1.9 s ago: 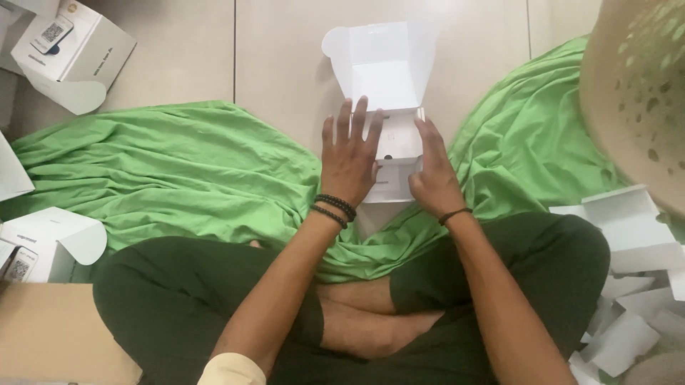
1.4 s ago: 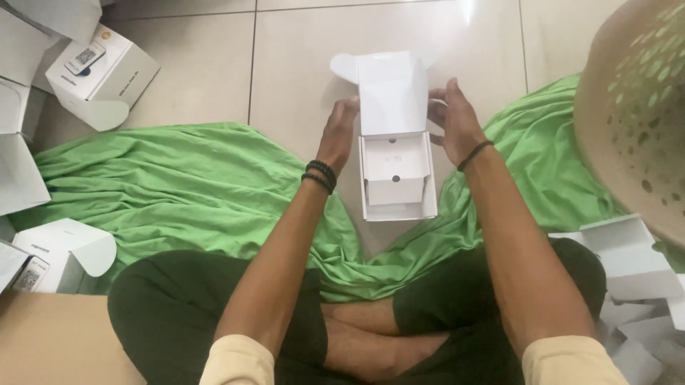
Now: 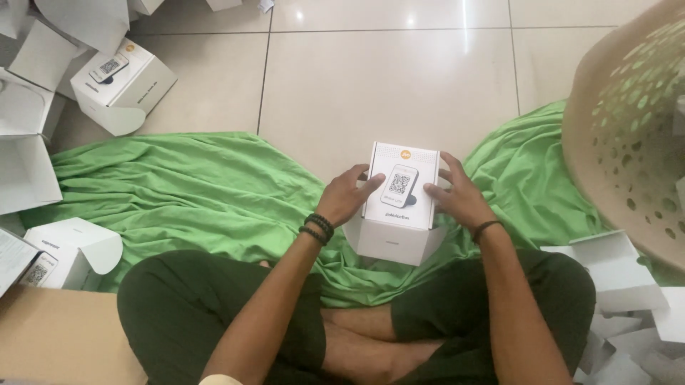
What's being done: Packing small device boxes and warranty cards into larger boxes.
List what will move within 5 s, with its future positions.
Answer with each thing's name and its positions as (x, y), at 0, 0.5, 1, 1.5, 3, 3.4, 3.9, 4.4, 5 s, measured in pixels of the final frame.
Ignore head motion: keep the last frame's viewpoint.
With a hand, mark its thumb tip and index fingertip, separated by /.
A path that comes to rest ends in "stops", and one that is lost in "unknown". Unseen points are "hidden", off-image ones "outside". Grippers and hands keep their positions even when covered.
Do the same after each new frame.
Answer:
white printed device box: (400, 198) (407, 165) (412, 157) (410, 163) (417, 40) hidden hidden hidden hidden
white printed device box: (124, 86) (124, 86) (124, 86) (124, 86) (124, 86) (124, 86) (144, 63) (230, 60) (367, 179)
left hand: (382, 180)/(365, 171) (352, 146)/(363, 137) (371, 152)/(366, 135) (371, 157)/(367, 127) (369, 177)/(361, 155) (365, 159)/(356, 141) (195, 92)/(166, 67) (282, 100)/(268, 71) (414, 197)/(396, 191)
right hand: (426, 183)/(444, 152) (493, 161)/(471, 135) (451, 157)/(456, 127) (467, 151)/(455, 132) (420, 86)/(416, 80) (359, 139)/(370, 113) (270, 183)/(274, 155) (284, 184)/(282, 169) (380, 270)/(375, 246)

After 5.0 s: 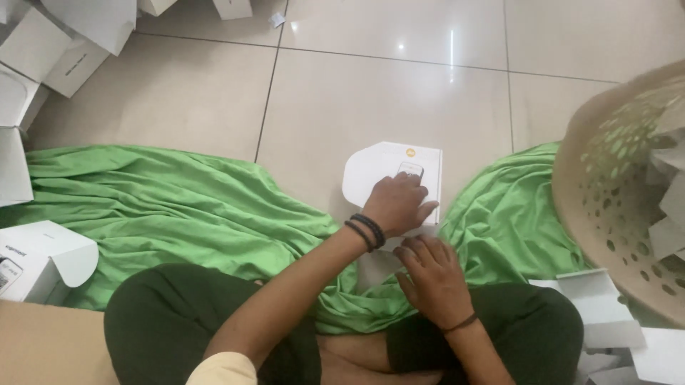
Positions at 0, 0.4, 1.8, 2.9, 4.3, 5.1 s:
white printed device box: (401, 184) (413, 190) (416, 199) (435, 203) stops
left hand: (435, 206)/(417, 199) (387, 162)/(385, 155) (392, 201)/(401, 155) outside outside/(31, 383) (138, 369)/(125, 362)
right hand: (396, 273)/(394, 250) (407, 242)/(392, 211) (444, 197)/(465, 154) outside (45, 379)/(20, 329) (40, 366)/(23, 319)

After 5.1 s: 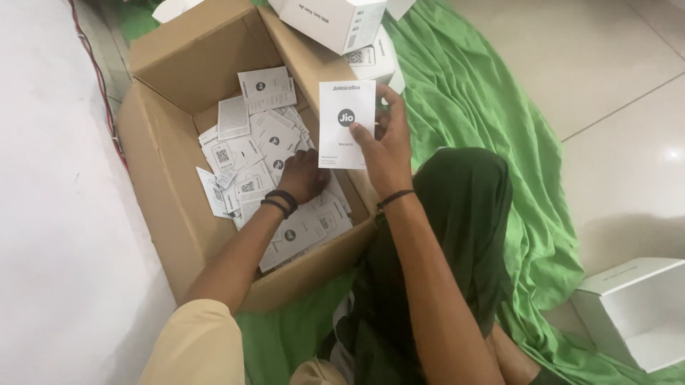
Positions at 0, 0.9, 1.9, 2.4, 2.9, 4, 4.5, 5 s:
white Jio warranty cards: (347, 124) (325, 144) (375, 110) (371, 114) (366, 115) (610, 170) outside outside
white QR code leaflet: hidden hidden (307, 137) (309, 127) (323, 129) hidden hidden outside
small white paper slip: hidden hidden hidden hidden (292, 134) (459, 140) outside outside
left hand: (325, 178)/(320, 166) (312, 133)/(315, 125) (301, 127)/(297, 117) (285, 127)/(288, 134) (279, 126)/(279, 131) (455, 147)/(452, 117) outside outside
right hand: (353, 128)/(375, 89) (339, 138)/(341, 122) (385, 110)/(389, 102) (381, 113)/(383, 101) (374, 113)/(383, 99) (609, 181)/(622, 150) outside outside

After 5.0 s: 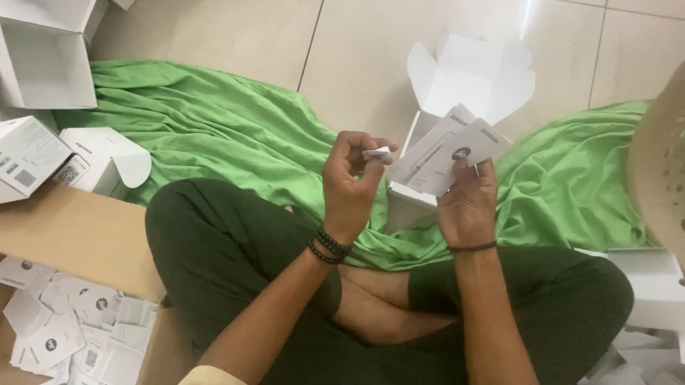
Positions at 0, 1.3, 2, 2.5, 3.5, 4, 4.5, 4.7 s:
white Jio warranty cards: (455, 156) (473, 160) (485, 161) (465, 163) (472, 147) stops
small white paper slip: (378, 155) hidden (371, 127) (460, 161) (483, 133) stops
left hand: (385, 157)/(381, 146) outside (378, 133)/(388, 118) (452, 158)/(457, 148) (646, 191)/(664, 174) (618, 192)/(633, 177) (679, 246)/outside outside
right hand: (460, 161)/(465, 142) (467, 167)/(468, 149) (480, 169)/(484, 151) (466, 160)/(479, 153) outside outside outside outside

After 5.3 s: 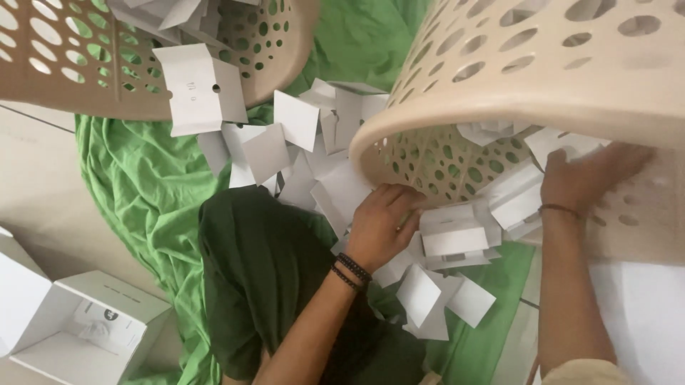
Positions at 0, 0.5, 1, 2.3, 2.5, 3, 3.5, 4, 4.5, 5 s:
white printed device box: (91, 332) (91, 332) (91, 332) (91, 332) (91, 332) (91, 332) (91, 332) (91, 332) (84, 378) outside
white notched cardboard insert: (199, 89) (199, 89) (199, 89) (180, 130) (193, 117) (22, 331) outside (82, 376) (72, 370) (80, 372)
white folded cardboard tray: (567, 148) (353, 239) (41, 370) outside outside outside hidden hidden hidden hidden
left hand: (416, 215)/(422, 202) (342, 254)/(308, 226) (41, 383)/outside (108, 294)/(89, 284) (133, 275)/(113, 268) (34, 342)/outside outside outside (98, 384)/outside outside
right hand: (561, 161)/(635, 140) (389, 250)/(407, 229) (123, 371)/(70, 332) (169, 197)/(157, 172) (193, 163)/(195, 157) (8, 336)/(2, 321) (30, 352)/(31, 346) (89, 348)/(74, 348) (127, 354)/(62, 322) outside/(2, 294)

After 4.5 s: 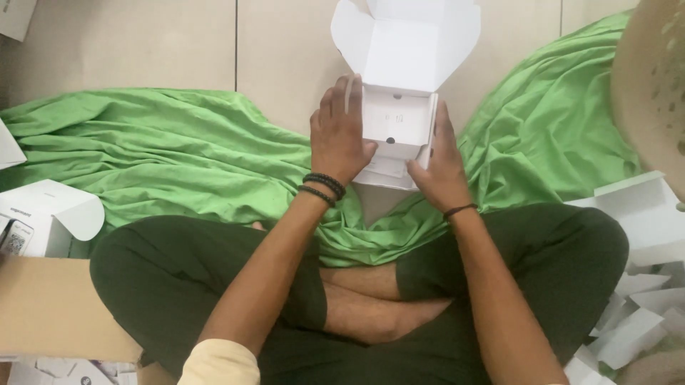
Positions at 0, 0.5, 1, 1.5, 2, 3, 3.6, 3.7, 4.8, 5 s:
white printed device box: (394, 137) (398, 140) (417, 125) (422, 119) (420, 116) (416, 126) (414, 123) (415, 124) (420, 110) (419, 113)
left hand: (370, 141)/(357, 76) (324, 36)/(339, 36) (324, 63)/(360, 64) (361, 72)/(375, 69) (361, 74)/(377, 64) (371, 83)/(386, 66) (372, 81)/(387, 63) (371, 83)/(387, 66) (382, 94)/(382, 88) (381, 97)/(376, 92)
right hand: (411, 159)/(442, 97) (505, 32)/(457, 35) (525, 79)/(465, 68) (537, 74)/(469, 75) (533, 77)/(468, 87) (538, 98)/(479, 62) (552, 95)/(493, 57) (547, 97)/(485, 63) (500, 112)/(492, 78) (486, 113)/(491, 86)

